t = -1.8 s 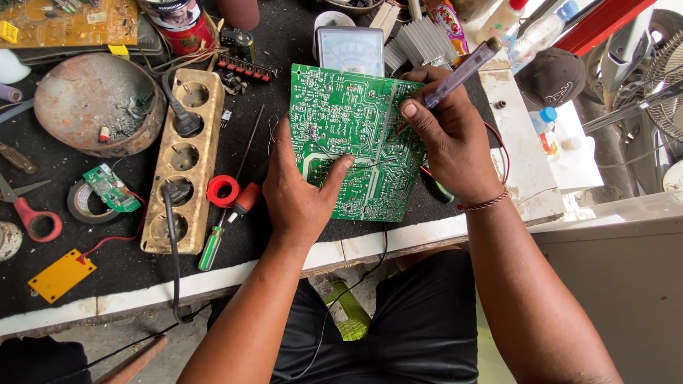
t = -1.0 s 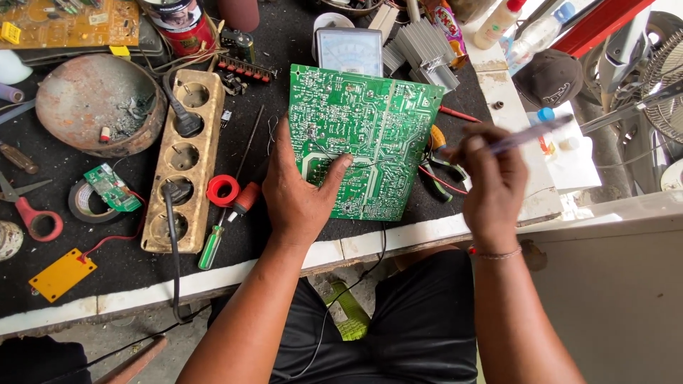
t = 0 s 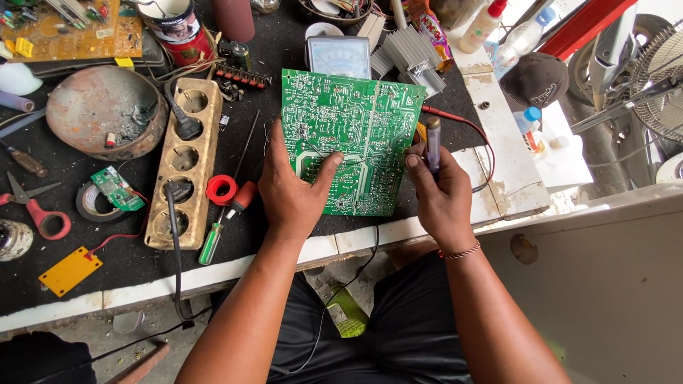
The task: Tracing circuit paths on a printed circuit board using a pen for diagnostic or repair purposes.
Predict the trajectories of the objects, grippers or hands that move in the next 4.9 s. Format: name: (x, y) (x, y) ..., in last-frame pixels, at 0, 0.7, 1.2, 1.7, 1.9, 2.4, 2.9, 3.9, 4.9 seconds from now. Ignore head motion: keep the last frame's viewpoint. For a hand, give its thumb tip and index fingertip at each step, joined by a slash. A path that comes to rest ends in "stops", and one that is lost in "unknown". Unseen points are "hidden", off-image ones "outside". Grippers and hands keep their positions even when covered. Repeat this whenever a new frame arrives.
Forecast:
green printed circuit board: (347, 144) (346, 143) (348, 144) (347, 144) (348, 143) (347, 143) (347, 146) (345, 158) (342, 166)
purple pen-like tester screwdriver: (433, 146) (397, 153) (432, 143) (389, 166) (388, 162) (453, 144) (414, 275) (459, 288) (475, 236)
left hand: (340, 156)/(276, 118) (339, 156)/(275, 118) (339, 157)/(275, 119) (339, 155)/(275, 118) (340, 156)/(275, 119) (338, 156)/(275, 118) (336, 157)/(275, 120) (325, 172)/(271, 136) (324, 188)/(278, 161)
right hand: (412, 155)/(408, 154) (391, 152)/(389, 143) (408, 148)/(404, 148) (392, 157)/(382, 149) (399, 157)/(389, 152) (418, 153)/(411, 153) (396, 283)/(386, 281) (447, 302)/(434, 278) (429, 224)/(450, 205)

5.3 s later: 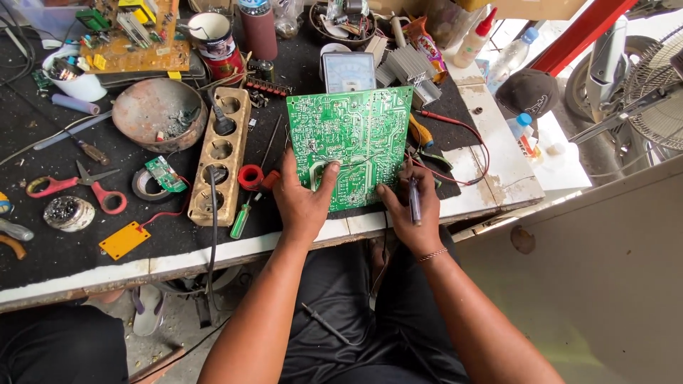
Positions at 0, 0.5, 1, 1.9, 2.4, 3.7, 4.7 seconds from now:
green printed circuit board: (349, 150) (350, 170) (358, 202) (354, 185) (359, 180) (353, 172) (353, 173)
purple pen-like tester screwdriver: (413, 197) (427, 211) (434, 245) (432, 219) (417, 197) (358, 223) (362, 222)
left hand: (334, 168)/(299, 149) (339, 181)/(293, 163) (346, 207)/(317, 194) (340, 204)/(304, 188) (349, 203)/(314, 187) (328, 188)/(300, 169) (325, 192)/(299, 173)
right hand: (384, 185)/(405, 174) (388, 201)/(409, 187) (398, 236)/(416, 219) (400, 206)/(417, 197) (388, 188)/(418, 178) (337, 215)/(342, 204) (341, 216)/(343, 204)

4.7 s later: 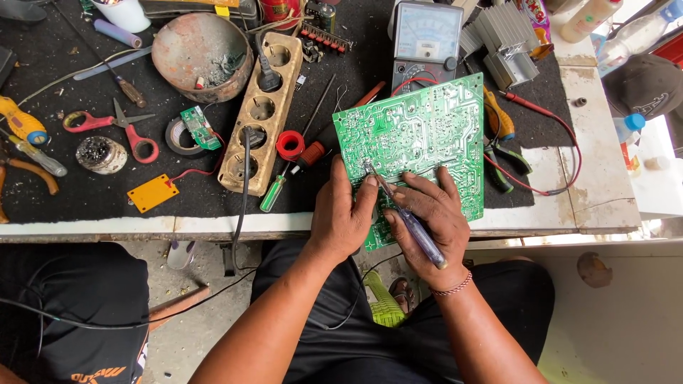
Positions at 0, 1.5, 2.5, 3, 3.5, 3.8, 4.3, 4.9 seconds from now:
purple pen-like tester screwdriver: (413, 224) (408, 231) (433, 230) (453, 218) (436, 226) (435, 224) (466, 186) (453, 175)
left hand: (374, 178)/(346, 149) (380, 181)/(346, 154) (386, 186)/(358, 160) (387, 188)/(356, 161) (385, 191)/(359, 162) (388, 190)/(359, 163) (390, 178)/(370, 160) (386, 179)/(365, 159)
right hand: (388, 211)/(393, 199) (384, 214)/(390, 206) (402, 208)/(409, 200) (416, 203)/(432, 190) (404, 211)/(411, 198) (404, 210)/(410, 198) (421, 180)/(437, 165) (412, 173)/(418, 163)

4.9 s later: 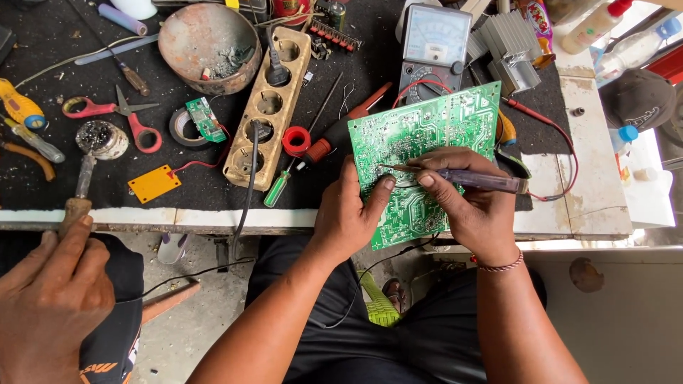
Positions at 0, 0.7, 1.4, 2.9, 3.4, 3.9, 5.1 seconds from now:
purple pen-like tester screwdriver: (461, 177) (457, 176) (456, 176) (458, 168) (457, 177) (469, 196) (425, 231)
right hand: (421, 174)/(426, 164) (419, 175)/(422, 167) (418, 175)/(422, 168) (425, 167)/(429, 160) (417, 173)/(421, 166) (429, 185)/(439, 178) (403, 204)/(404, 196)

